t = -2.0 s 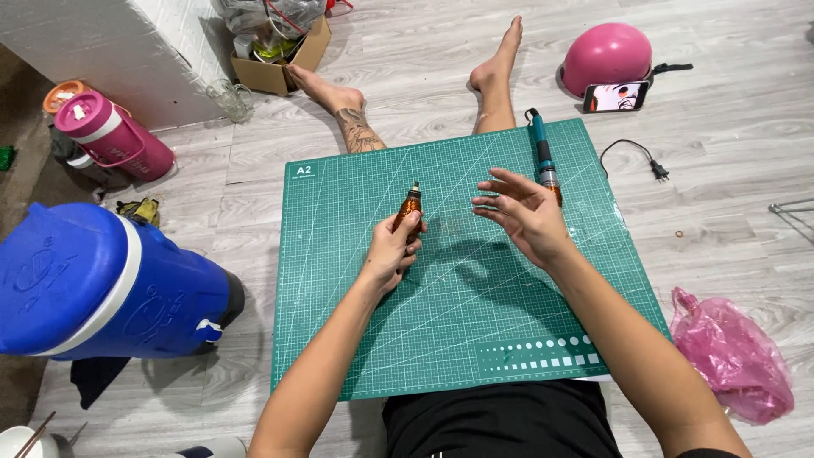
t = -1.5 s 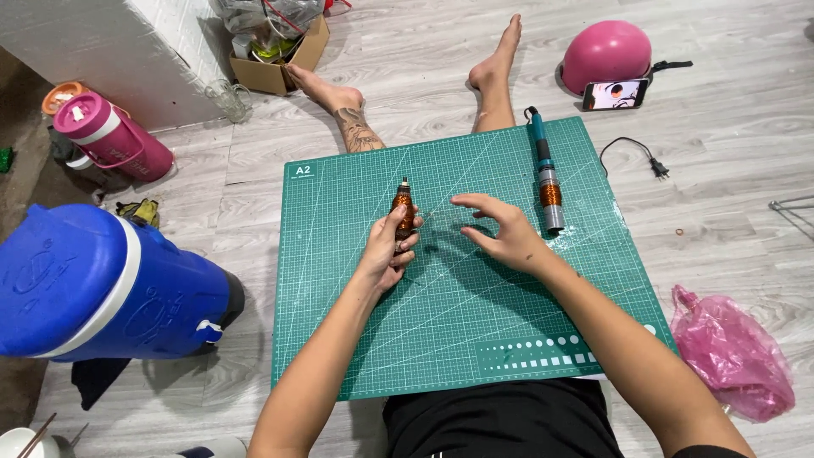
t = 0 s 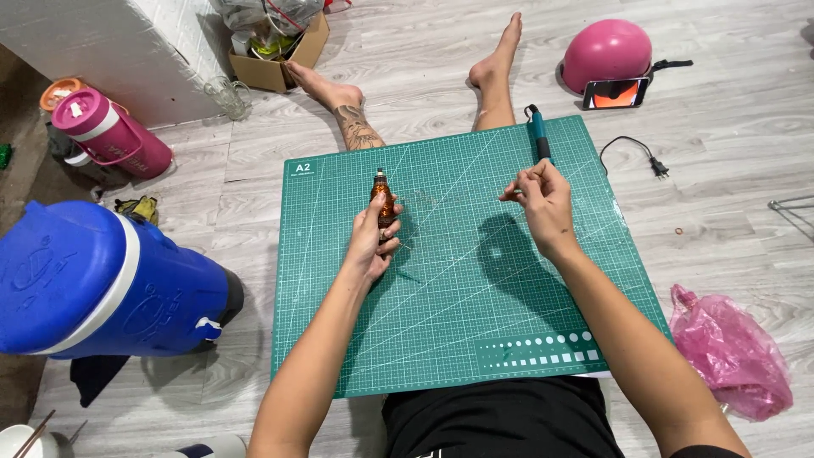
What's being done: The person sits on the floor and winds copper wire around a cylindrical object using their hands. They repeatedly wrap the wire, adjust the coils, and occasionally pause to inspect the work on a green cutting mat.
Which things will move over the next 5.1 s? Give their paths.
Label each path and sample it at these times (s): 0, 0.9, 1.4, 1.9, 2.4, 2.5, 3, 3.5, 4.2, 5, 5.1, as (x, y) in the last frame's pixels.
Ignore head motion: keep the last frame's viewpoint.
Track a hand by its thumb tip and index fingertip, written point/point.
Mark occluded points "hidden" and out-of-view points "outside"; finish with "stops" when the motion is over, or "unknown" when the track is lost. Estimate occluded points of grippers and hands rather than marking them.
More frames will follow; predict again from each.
copper-wound cylindrical rotor: (383, 202) (371, 202) (371, 201) (370, 199) (367, 198) (366, 197) (361, 195) (358, 196) (350, 195) (341, 193) (339, 191)
thin copper wire strand: (502, 197) (549, 176) (554, 174) (568, 173) (577, 170) (580, 170) (588, 173) (597, 172) (599, 169) (595, 175) (599, 177)
left hand: (381, 190)/(393, 197) (370, 188)/(382, 195) (371, 188)/(381, 195) (371, 187)/(381, 194) (367, 185)/(377, 193) (366, 186)/(376, 192) (361, 184)/(372, 190) (357, 184)/(368, 190) (348, 182)/(360, 189) (339, 180)/(350, 186) (337, 179)/(348, 185)
right hand: (524, 176)/(531, 190) (555, 160)/(565, 160) (552, 172)/(557, 122) (585, 143)/(579, 169) (590, 146)/(561, 129) (576, 168)/(566, 116) (629, 137)/(575, 128) (622, 141)/(603, 181) (589, 167)/(611, 103) (588, 154)/(599, 186) (595, 158)/(600, 190)

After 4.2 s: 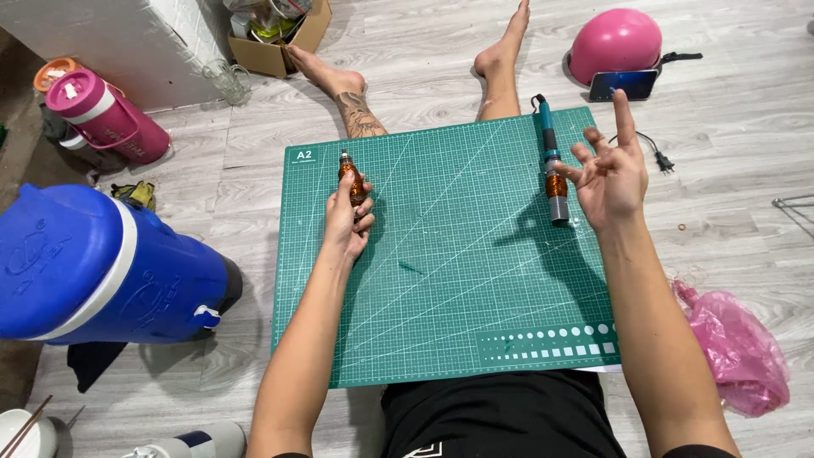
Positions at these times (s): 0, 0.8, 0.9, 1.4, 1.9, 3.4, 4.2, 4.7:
thin copper wire strand: (608, 162) (604, 168) (608, 169) (614, 150) (675, 147) (685, 146) (725, 183) (747, 122)
left hand: (350, 170)/(361, 178) (341, 169)/(351, 174) (338, 168)/(349, 173) (331, 167)/(342, 173) (346, 171)/(354, 174) (357, 174)/(362, 188) (349, 170)/(355, 184) (352, 172)/(356, 184)
right hand: (598, 159)/(623, 93) (597, 146)/(607, 179) (604, 150)/(608, 183) (628, 148)/(605, 134) (690, 122)/(645, 93) (694, 126)/(679, 150) (711, 192)/(716, 207) (731, 138)/(730, 98)

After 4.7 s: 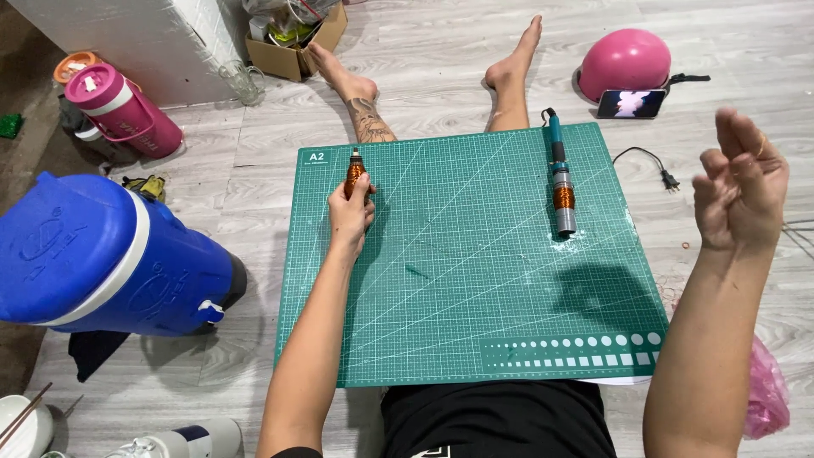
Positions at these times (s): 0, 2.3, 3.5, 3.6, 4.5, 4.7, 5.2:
copper-wound cylindrical rotor: (356, 179) (310, 179) (441, 221) (438, 217) (435, 241) (450, 262) (462, 284)
thin copper wire strand: (759, 145) hidden (459, 231) (457, 232) (467, 238) stops
left hand: (367, 176)/(369, 188) (319, 172)/(323, 189) (459, 230)/(450, 215) (455, 227)/(448, 211) (450, 256)/(449, 233) (453, 262)/(452, 241) (457, 286)/(454, 272)
right hand: (743, 160)/(743, 121) (797, 346)/(784, 371) (459, 240)/(447, 237) (459, 232)/(447, 242) (473, 237)/(471, 253) (476, 234)/(474, 242) (479, 235)/(473, 230)

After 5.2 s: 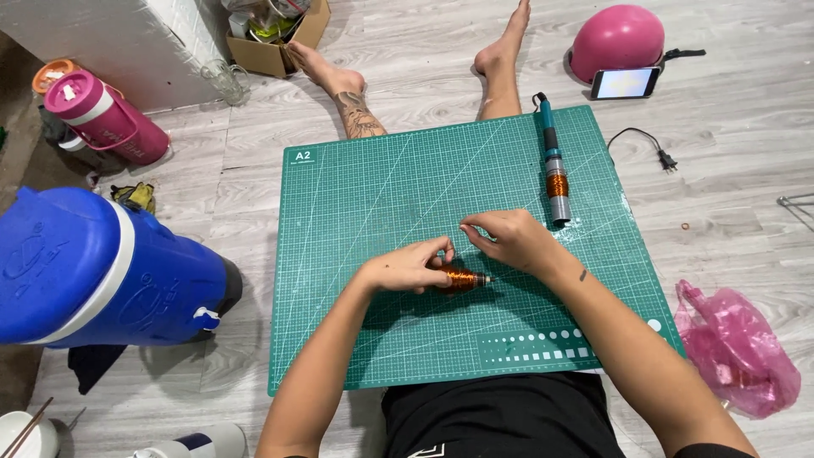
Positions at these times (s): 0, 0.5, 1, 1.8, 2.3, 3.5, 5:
copper-wound cylindrical rotor: (455, 277) (438, 229) (439, 257) (452, 261) (438, 239) (434, 225) (439, 232)
thin copper wire strand: (460, 229) (445, 245) (457, 243) (457, 253) (454, 250) (454, 245) (454, 243)
left hand: (450, 280)/(447, 265) (427, 234)/(424, 217) (422, 259)/(436, 230) (448, 262)/(439, 233) (423, 242)/(424, 209) (421, 230)/(414, 204) (421, 237)/(415, 207)
right hand: (469, 227)/(462, 222) (458, 249)/(450, 243) (458, 256)/(454, 251) (464, 253)/(460, 255) (463, 256)/(460, 261) (458, 253)/(458, 252) (457, 247)/(461, 248)

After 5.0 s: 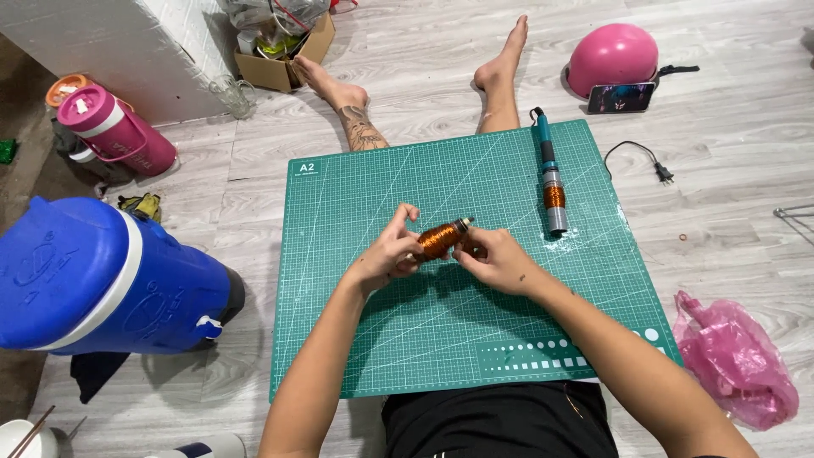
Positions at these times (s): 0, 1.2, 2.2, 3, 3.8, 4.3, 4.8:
copper-wound cylindrical rotor: (439, 239) (439, 238) (456, 295) (446, 257) (413, 209) (400, 205) (432, 219)
thin copper wire strand: (454, 251) (453, 255) (457, 264) (456, 259) (454, 235) (457, 230) (455, 238)
left hand: (421, 245)/(415, 215) (425, 244)/(416, 216) (438, 293)/(447, 260) (451, 244)/(459, 249) (411, 204)/(418, 201) (396, 199)/(404, 198) (438, 225)/(435, 213)
right hand: (457, 255)/(460, 255) (457, 261)/(458, 260) (464, 263)/(462, 262) (464, 259)/(460, 256) (467, 243)/(464, 238) (485, 235)/(457, 229) (468, 240)/(455, 236)

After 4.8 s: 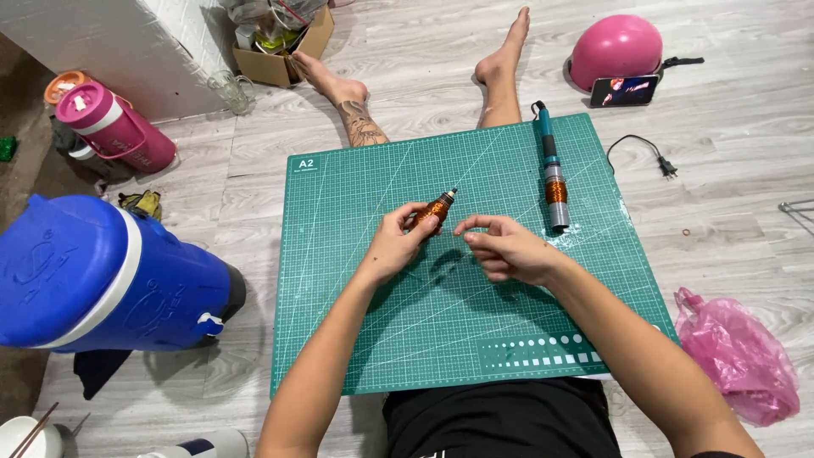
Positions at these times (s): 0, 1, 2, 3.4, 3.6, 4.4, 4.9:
copper-wound cylindrical rotor: (432, 214) (463, 279) (446, 246) (449, 248) (444, 236) (413, 202) (430, 210)
thin copper wire strand: (455, 233) (458, 251) (461, 256) (461, 262) (458, 257) (464, 227) (458, 233)
left hand: (438, 220)/(435, 207) (447, 281)/(451, 245) (434, 245)/(432, 218) (451, 260)/(454, 244) (446, 247)/(448, 233) (423, 206)/(424, 207) (436, 211)/(439, 214)
right hand: (468, 235)/(455, 231) (464, 246)/(461, 250) (464, 252)/(458, 255) (473, 261)/(469, 261) (469, 259)/(465, 257) (478, 222)/(464, 216) (469, 234)/(456, 232)

